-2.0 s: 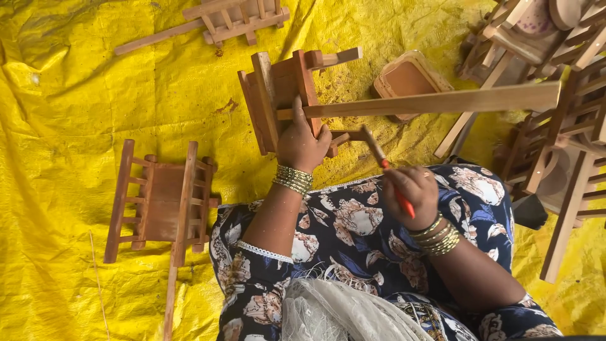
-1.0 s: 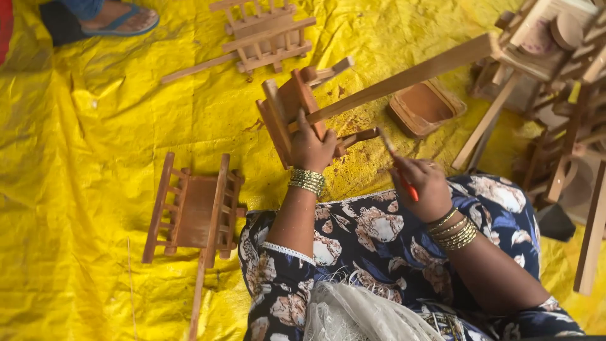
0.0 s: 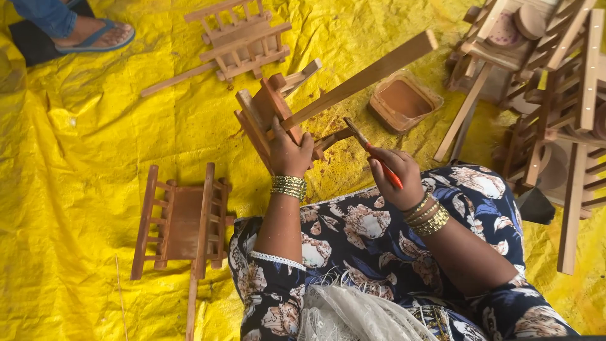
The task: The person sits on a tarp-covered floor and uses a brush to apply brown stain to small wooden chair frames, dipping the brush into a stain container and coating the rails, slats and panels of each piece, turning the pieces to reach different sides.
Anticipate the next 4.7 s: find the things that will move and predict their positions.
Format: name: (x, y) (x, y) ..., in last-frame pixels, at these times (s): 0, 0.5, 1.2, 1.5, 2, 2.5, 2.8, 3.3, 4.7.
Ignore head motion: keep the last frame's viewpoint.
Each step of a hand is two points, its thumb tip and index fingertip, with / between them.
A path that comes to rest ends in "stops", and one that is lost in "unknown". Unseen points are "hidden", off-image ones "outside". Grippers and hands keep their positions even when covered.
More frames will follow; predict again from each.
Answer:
wooden slatted frame with long pole: (275, 119) (280, 113) (273, 113) (271, 117) (278, 111) (299, 99) (345, 88) (372, 70) (371, 97)
paintbrush with orange handle: (372, 152) (377, 150) (363, 151) (356, 156) (377, 148) (409, 131) (409, 122) (456, 91) (447, 85)
left hand: (307, 134)/(272, 114) (313, 130)/(279, 109) (305, 129)/(273, 110) (305, 131)/(271, 112) (310, 128)/(275, 109) (315, 111)/(291, 98) (347, 99)/(329, 92) (378, 77)/(359, 72) (364, 104)/(347, 102)
right hand: (372, 162)/(370, 149) (379, 158)/(376, 147) (360, 163)/(361, 151) (355, 167)/(355, 154) (378, 155)/(376, 144) (407, 141)/(405, 132) (417, 140)/(415, 127) (460, 100)/(457, 90) (456, 93)/(446, 87)

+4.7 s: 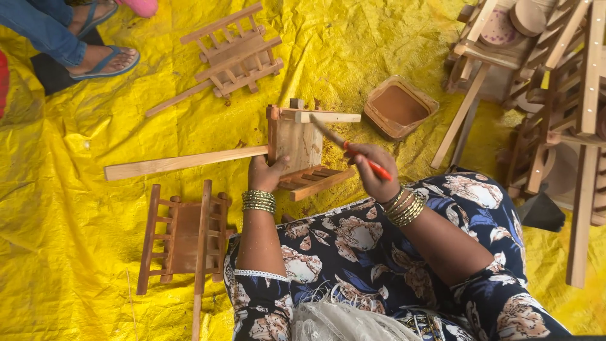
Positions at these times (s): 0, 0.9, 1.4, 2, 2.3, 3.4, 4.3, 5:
wooden slatted frame with long pole: (299, 147) (330, 130) (362, 154) (381, 141) (364, 117) (336, 126) stops
paintbrush with orange handle: (349, 148) (425, 97) (474, 123) (504, 101) (475, 82) (458, 74) (443, 85) (425, 93)
left hand: (289, 156)/(276, 152) (320, 138)/(305, 136) (356, 161)/(333, 162) (376, 138)/(350, 141) (355, 121)/(335, 124) (320, 131)/(306, 130) stops
right hand: (357, 157)/(351, 149) (423, 91)/(428, 90) (488, 108)/(477, 106) (508, 82)/(505, 82) (477, 66)/(480, 67) (464, 68)/(465, 70) (448, 79)/(449, 80) (423, 96)/(424, 93)

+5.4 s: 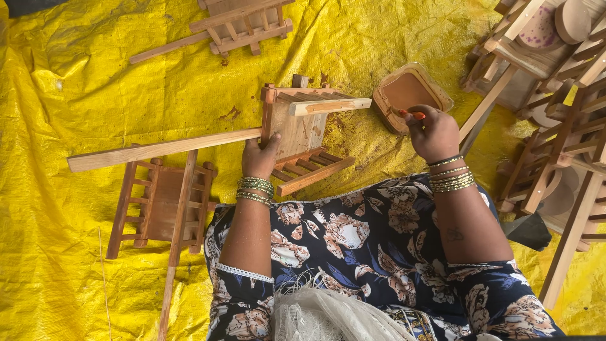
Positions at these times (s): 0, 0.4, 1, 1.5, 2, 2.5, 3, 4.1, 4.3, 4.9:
wooden slatted frame with long pole: (299, 134) (300, 135) (306, 135) (316, 135) (318, 136) (320, 138) (321, 136) (320, 133) (318, 133) (312, 134)
paintbrush with orange handle: (406, 115) (426, 106) (432, 99) (380, 93) (368, 99) (382, 99) (409, 94) (375, 100) (366, 104) (383, 98)
left hand: (280, 135)/(264, 131) (280, 135)/(267, 132) (287, 136)/(273, 132) (292, 138)/(279, 130) (295, 137)/(284, 125) (295, 140)/(283, 129) (297, 139)/(284, 128) (296, 135)/(283, 129) (294, 137)/(281, 128) (287, 138)/(277, 130)
right hand: (406, 115)/(411, 111) (435, 100)/(435, 99) (463, 93)/(457, 98) (405, 81)/(396, 88) (390, 84)/(379, 92) (407, 84)/(396, 92) (430, 82)/(423, 86) (399, 94)/(389, 99) (388, 95)/(380, 101) (403, 88)/(395, 93)

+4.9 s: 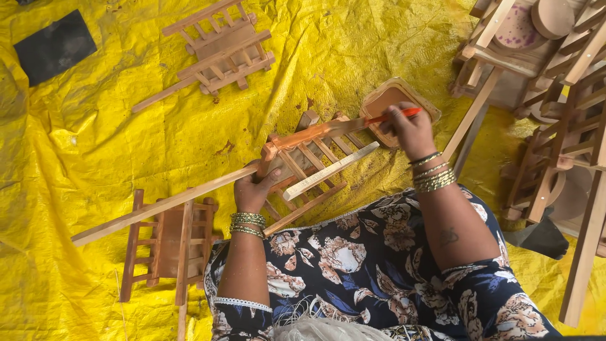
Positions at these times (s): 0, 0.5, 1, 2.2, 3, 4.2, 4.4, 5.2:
wooden slatted frame with long pole: (305, 165) (304, 167) (306, 165) (304, 166) (281, 158) (277, 158) (279, 158) (282, 162)
paintbrush with orange handle: (373, 120) (357, 130) (396, 113) (320, 149) (335, 176) (265, 187) (247, 180) (270, 195)
left hand: (278, 172)/(269, 164) (280, 172)/(271, 164) (280, 171)/(269, 163) (285, 170)/(272, 161) (265, 162)/(259, 164) (254, 163)/(256, 167) (243, 165)/(264, 173) (241, 168)/(259, 169)
right hand: (393, 108)/(386, 113) (367, 127)/(364, 128) (408, 101)/(402, 106) (340, 146)/(336, 150) (351, 191)/(343, 185) (279, 210)/(272, 190) (259, 205)/(252, 182) (281, 221)/(275, 201)

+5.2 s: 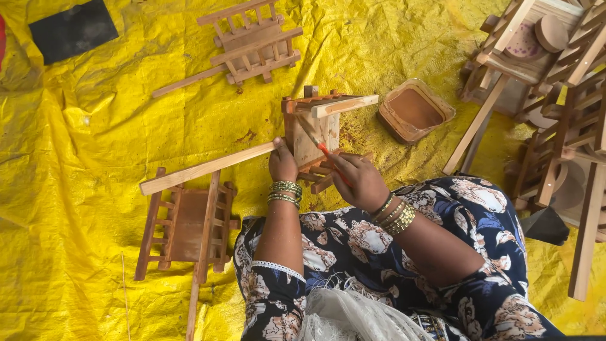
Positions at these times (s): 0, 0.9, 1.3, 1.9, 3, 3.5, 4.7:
paintbrush with orange handle: (324, 149) (330, 138) (334, 135) (335, 135) (337, 130) (347, 129) (342, 129)
left hand: (278, 137)/(290, 143) (274, 138)/(285, 146) (273, 137)/(285, 145) (270, 138)/(279, 144) (269, 140)/(276, 145) (270, 140)/(281, 149) (262, 142)/(270, 146)
right hand: (333, 175)/(329, 154) (338, 163)/(334, 141) (339, 157)/(337, 137) (341, 160)/(338, 139) (344, 151)/(340, 134) (352, 148)/(350, 130) (344, 144)/(342, 127)

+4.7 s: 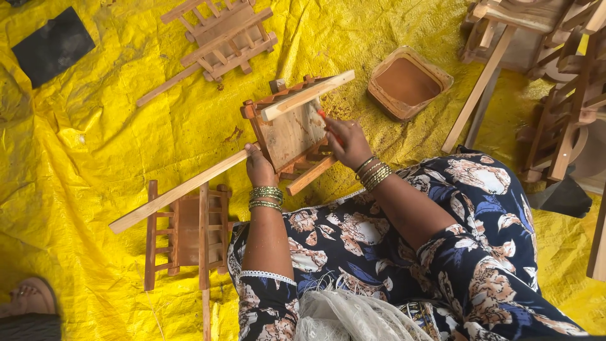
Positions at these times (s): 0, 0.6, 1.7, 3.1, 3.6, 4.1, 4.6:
wooden slatted frame with long pole: (291, 130) (292, 131) (280, 139) (284, 140) (284, 140) (287, 138) (294, 135)
paintbrush with orange handle: (326, 118) (345, 107) (328, 123) (352, 103) (329, 121) (321, 128) (319, 138)
left hand: (246, 142)/(258, 142) (246, 144)/(258, 143) (233, 152)/(247, 149) (237, 154)/(247, 151) (240, 157)/(250, 156) (246, 154)/(255, 151) (254, 149)/(266, 145)
right hand: (330, 135)/(326, 117) (346, 116)/(344, 101) (331, 133)/(327, 119) (357, 104)/(350, 98) (344, 129)/(334, 121) (331, 143)/(326, 132) (333, 157)/(328, 141)

